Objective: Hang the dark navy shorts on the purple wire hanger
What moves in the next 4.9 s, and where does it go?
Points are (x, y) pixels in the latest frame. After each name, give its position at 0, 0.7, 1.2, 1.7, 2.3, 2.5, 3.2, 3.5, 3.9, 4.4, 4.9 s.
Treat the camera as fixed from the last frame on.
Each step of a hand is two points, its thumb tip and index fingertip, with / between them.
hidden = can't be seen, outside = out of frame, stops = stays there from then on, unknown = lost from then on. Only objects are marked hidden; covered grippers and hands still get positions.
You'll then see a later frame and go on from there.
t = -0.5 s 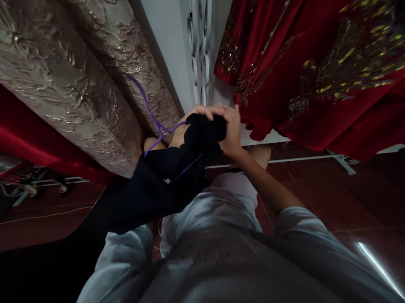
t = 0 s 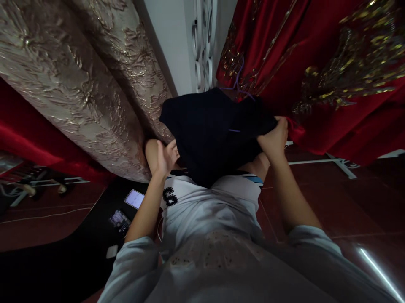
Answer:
purple wire hanger: (235, 103) (213, 100) stops
left hand: (163, 139)/(185, 140) (176, 156)/(175, 152) (184, 160)/(179, 161) (210, 156)/(209, 154) (205, 162)/(205, 160) (149, 191)/(145, 188) (123, 222)/(119, 227) unknown
right hand: (256, 133)/(269, 121) (249, 133)/(258, 127) (208, 156)/(214, 167) (214, 156)/(212, 162) (228, 106)/(226, 115) (235, 114)/(230, 122) (231, 120)/(227, 128) (231, 120)/(227, 129) (229, 115)/(226, 125) (221, 115)/(218, 127) (212, 144)/(211, 151)

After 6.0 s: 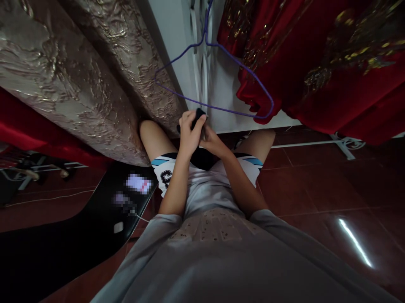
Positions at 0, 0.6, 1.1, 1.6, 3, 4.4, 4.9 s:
dark navy garment: (201, 147) (204, 150) (199, 134) (204, 126) (224, 105) (185, 156) (186, 129)
purple wire hanger: (209, 72) (209, 72) (209, 72) (212, 59) (211, 51) (184, 135) (154, 102)
left hand: (204, 116)/(202, 120) (181, 155)/(174, 152) (146, 117)/(144, 120) (172, 73)/(179, 72) (162, 84)/(163, 80) (194, 152)/(200, 148) (148, 89)/(145, 81)
right hand: (190, 140)/(192, 123) (200, 129)/(205, 128) (219, 108)/(231, 113) (248, 101)/(257, 80) unknown

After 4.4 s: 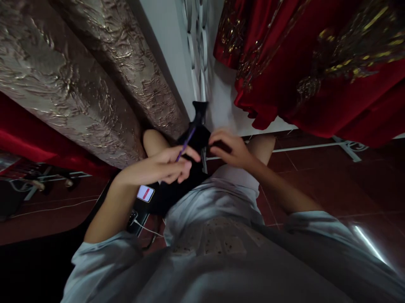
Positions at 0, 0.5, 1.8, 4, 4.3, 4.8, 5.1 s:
dark navy garment: (187, 164) (187, 138) (203, 118) (220, 119) (227, 117) (233, 128) (219, 155)
purple wire hanger: (185, 145) (157, 116) (199, 90) stops
left hand: (195, 160)/(201, 156) (152, 104)/(149, 97) (213, 132)/(210, 136) (188, 134)/(187, 141) (211, 129)/(213, 131) (221, 132)/(224, 136) unknown
right hand: (210, 158)/(206, 148) (222, 100)/(219, 103) (211, 138)/(212, 148) (224, 129)/(223, 138) (216, 131)/(214, 128) (211, 144)/(211, 147) (213, 149)/(219, 156)

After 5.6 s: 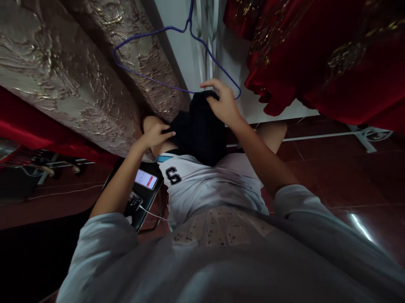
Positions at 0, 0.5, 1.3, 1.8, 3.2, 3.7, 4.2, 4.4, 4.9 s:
dark navy garment: (201, 130) (201, 122) (216, 99) (216, 95) (190, 136) (210, 90) (203, 88) (206, 97) (215, 99)
purple wire hanger: (182, 55) (182, 55) (200, 44) (202, 41) (205, 95) (235, 37) (208, 27) (214, 48) (214, 48)
left hand: (176, 134)/(170, 137) (152, 120)/(152, 118) (157, 58)/(165, 56) (167, 57)/(163, 53) (210, 94)/(219, 72) (154, 92)/(163, 88) (169, 97)/(162, 93) (172, 115)/(162, 106) (182, 125)/(173, 117)
right hand: (201, 100)/(200, 95) (227, 90)/(244, 97) (280, 54)/(279, 65) unknown

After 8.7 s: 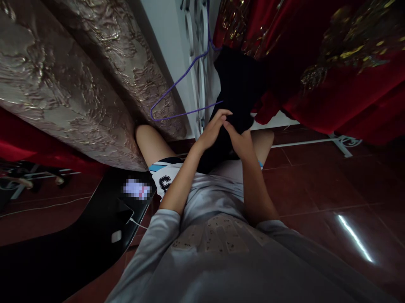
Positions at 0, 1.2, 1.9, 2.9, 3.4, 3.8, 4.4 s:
dark navy garment: (231, 101) (223, 130) (214, 143) (198, 135) (202, 143) (197, 135) (199, 135)
purple wire hanger: (201, 76) (201, 76) (201, 76) (219, 73) stops
right hand: (225, 123)/(226, 122) (214, 106)/(227, 112) (221, 112)/(215, 103) (214, 108)/(223, 118) (220, 102)/(232, 113) (212, 110)/(223, 120) (216, 105)/(228, 116)

